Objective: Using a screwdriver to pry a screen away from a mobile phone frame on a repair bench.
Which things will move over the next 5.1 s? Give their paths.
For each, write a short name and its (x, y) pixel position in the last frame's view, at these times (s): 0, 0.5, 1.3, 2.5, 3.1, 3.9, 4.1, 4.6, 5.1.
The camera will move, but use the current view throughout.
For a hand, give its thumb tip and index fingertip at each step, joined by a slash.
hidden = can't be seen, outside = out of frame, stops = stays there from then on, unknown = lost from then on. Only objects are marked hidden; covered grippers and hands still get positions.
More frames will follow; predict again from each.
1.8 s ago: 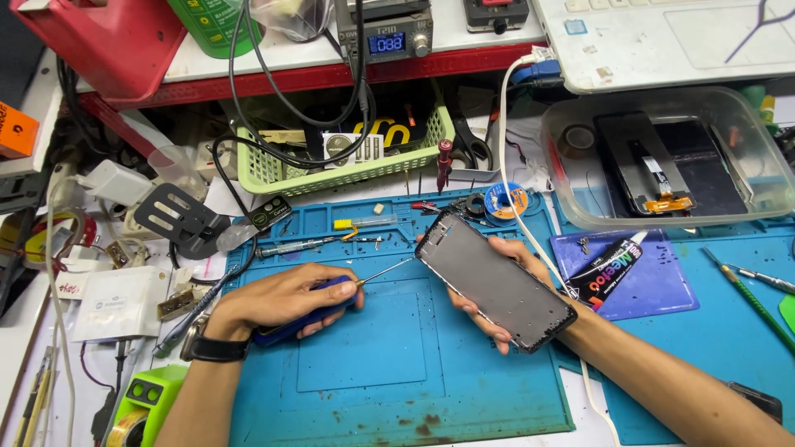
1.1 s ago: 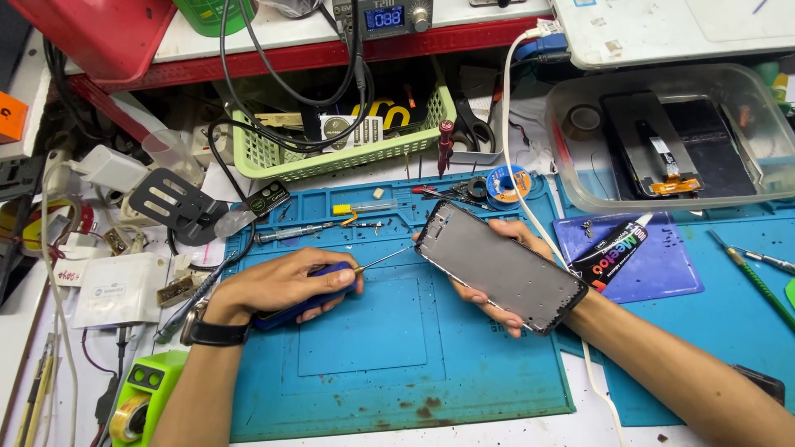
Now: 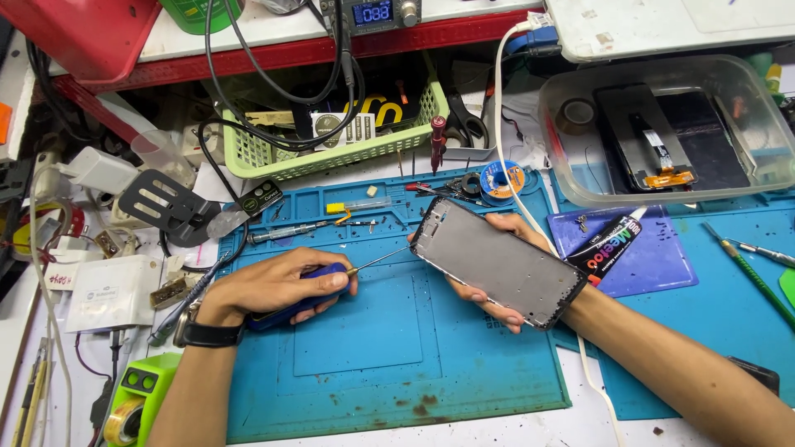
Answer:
mobile phone frame with grey panel: (497, 262) (491, 272) (490, 276) (488, 283) stops
left hand: (348, 275)/(351, 301) (349, 273)/(354, 297) (348, 272)/(360, 293) stops
right hand: (482, 211)/(463, 292) (480, 230)/(430, 273) (476, 232)/(423, 268) (466, 238)/(419, 280) (465, 240)/(424, 285) (463, 241)/(419, 286) (465, 242)/(418, 287) (461, 244)/(414, 288) (463, 248)/(416, 293)

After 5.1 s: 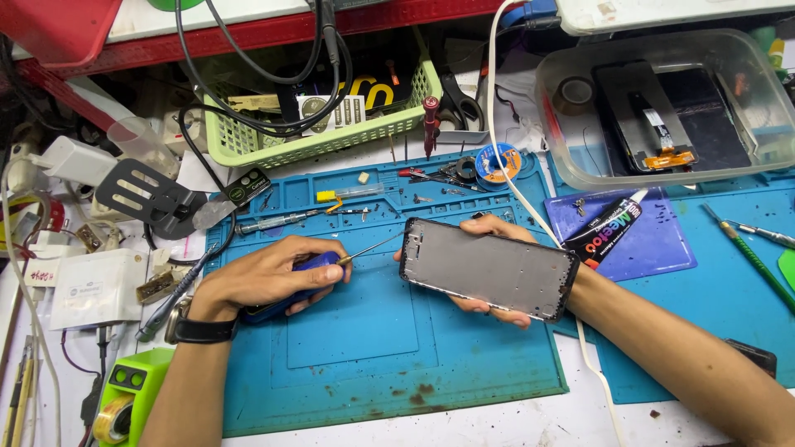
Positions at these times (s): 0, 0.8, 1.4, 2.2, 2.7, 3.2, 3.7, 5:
blue-handled screwdriver: (318, 263) (319, 263) (317, 263) (318, 262) (316, 263) (301, 273) (298, 273) (308, 256)
left hand: (342, 271)/(358, 280) (343, 270)/(358, 280) (342, 270)/(356, 282) (342, 269)/(356, 281) (340, 272)/(358, 272) (328, 289)/(340, 277) (331, 299)/(315, 299) (339, 283)/(323, 272)
right hand: (460, 235)/(412, 281) (456, 237)/(407, 284) (450, 238)/(400, 283) (450, 242)/(399, 289) (452, 241)/(401, 289) (448, 235)/(436, 300) (453, 249)/(408, 307) (453, 252)/(411, 308)

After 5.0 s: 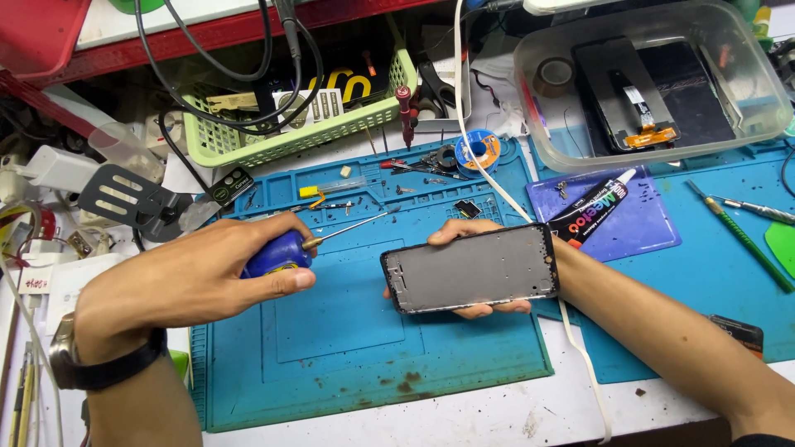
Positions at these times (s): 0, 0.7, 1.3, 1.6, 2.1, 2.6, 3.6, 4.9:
blue-handled screwdriver: (283, 253) (323, 215) (337, 203) (346, 208) (315, 252) (331, 267) (319, 277) (325, 276)
mobile phone frame with grey panel: (471, 269) (450, 241) (433, 236) (453, 214) (461, 191) (451, 180) (456, 189) (447, 195)
left hand: (314, 279)/(301, 268) (354, 239)/(349, 208) (366, 212)/(363, 187) (377, 213)/(373, 193) (340, 256)/(338, 267) (355, 277)/(357, 269) (347, 289)/(340, 299) (352, 288)/(346, 293)
right hand: (432, 242)/(394, 300) (442, 178)/(379, 243) (446, 270)/(393, 254) (415, 259)/(405, 209) (484, 192)/(400, 180) (495, 166)/(404, 194) (478, 173)/(412, 210) (462, 183)/(409, 208)

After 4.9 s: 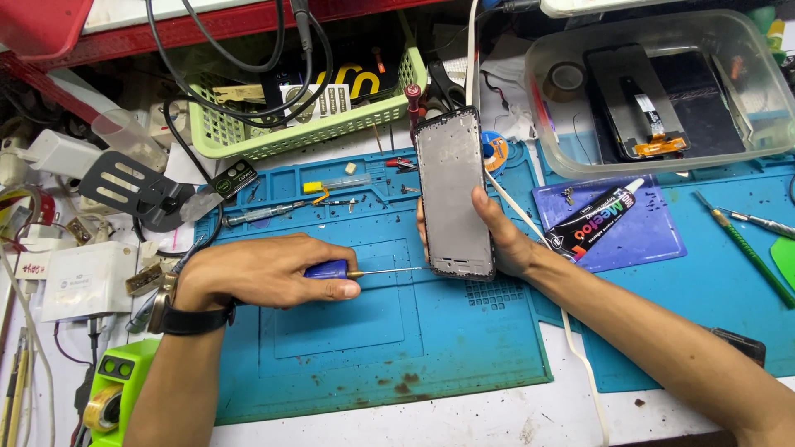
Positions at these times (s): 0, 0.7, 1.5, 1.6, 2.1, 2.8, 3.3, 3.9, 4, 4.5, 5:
mobile phone frame with grey panel: (455, 194) (452, 193) (448, 200) (448, 198) (445, 203) stops
left hand: (356, 284)/(349, 288) (352, 283)/(351, 280) (347, 273)/(346, 272) (348, 275)/(348, 273) (355, 277)/(355, 271) (358, 284)/(357, 282) (359, 282)/(358, 274) (358, 282)/(358, 267) stops
right hand: (472, 183)/(415, 205) (464, 183)/(422, 186) (460, 185)/(415, 194) (460, 186)/(415, 193) (454, 194)/(413, 200) (458, 184)/(408, 212) (460, 183)/(408, 215) (454, 184)/(411, 209) (454, 184)/(411, 209) (450, 191)/(411, 205) (444, 192)/(409, 204)

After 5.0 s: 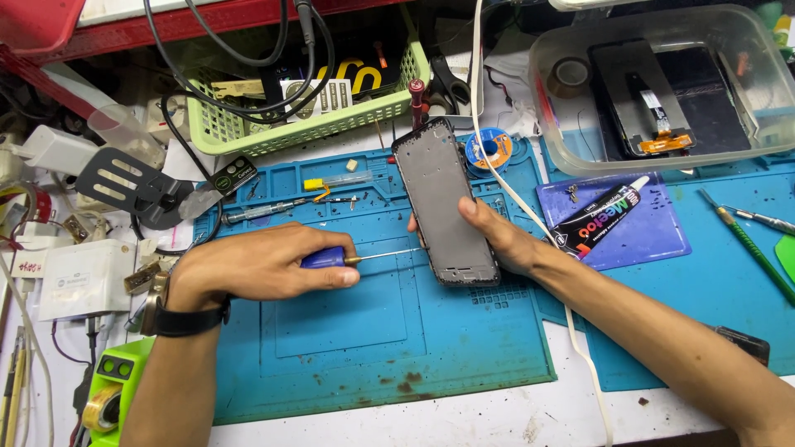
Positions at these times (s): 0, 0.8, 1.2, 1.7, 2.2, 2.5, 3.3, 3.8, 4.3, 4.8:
left hand: (358, 277)/(358, 260) (355, 273)/(355, 261) (350, 270)/(352, 264) (355, 267)/(357, 263) (350, 268)/(351, 264) (348, 270)/(348, 266) (354, 270)/(356, 256) (354, 274)/(353, 259) (352, 265)/(352, 252) (349, 262)/(351, 252)
right hand: (449, 190)/(412, 202) (462, 179)/(409, 210) (460, 182)/(411, 207) (447, 232)/(412, 240) (458, 191)/(411, 222) (457, 190)/(413, 221) (454, 188)/(412, 225) (455, 188)/(411, 227) (451, 191)/(410, 221) (446, 199)/(414, 219)

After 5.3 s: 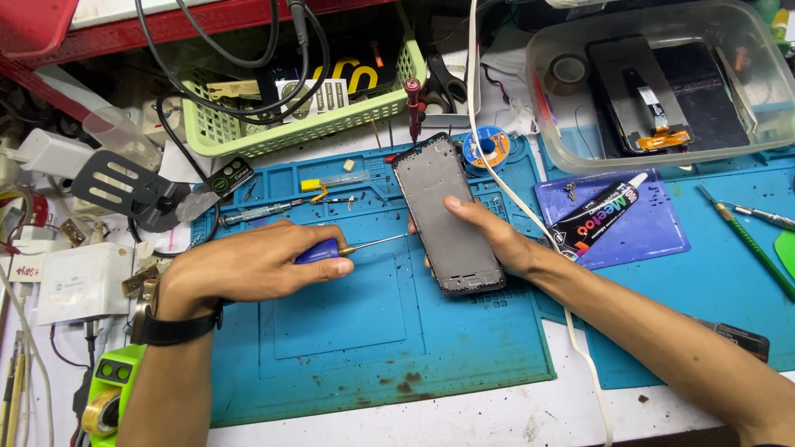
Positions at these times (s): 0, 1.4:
blue-handled screwdriver: (322, 252) (296, 248)
mobile phone frame with grey panel: (448, 215) (456, 196)
left hand: (347, 263)/(347, 255) (316, 258)/(305, 231)
right hand: (443, 195)/(409, 222) (456, 171)/(417, 196)

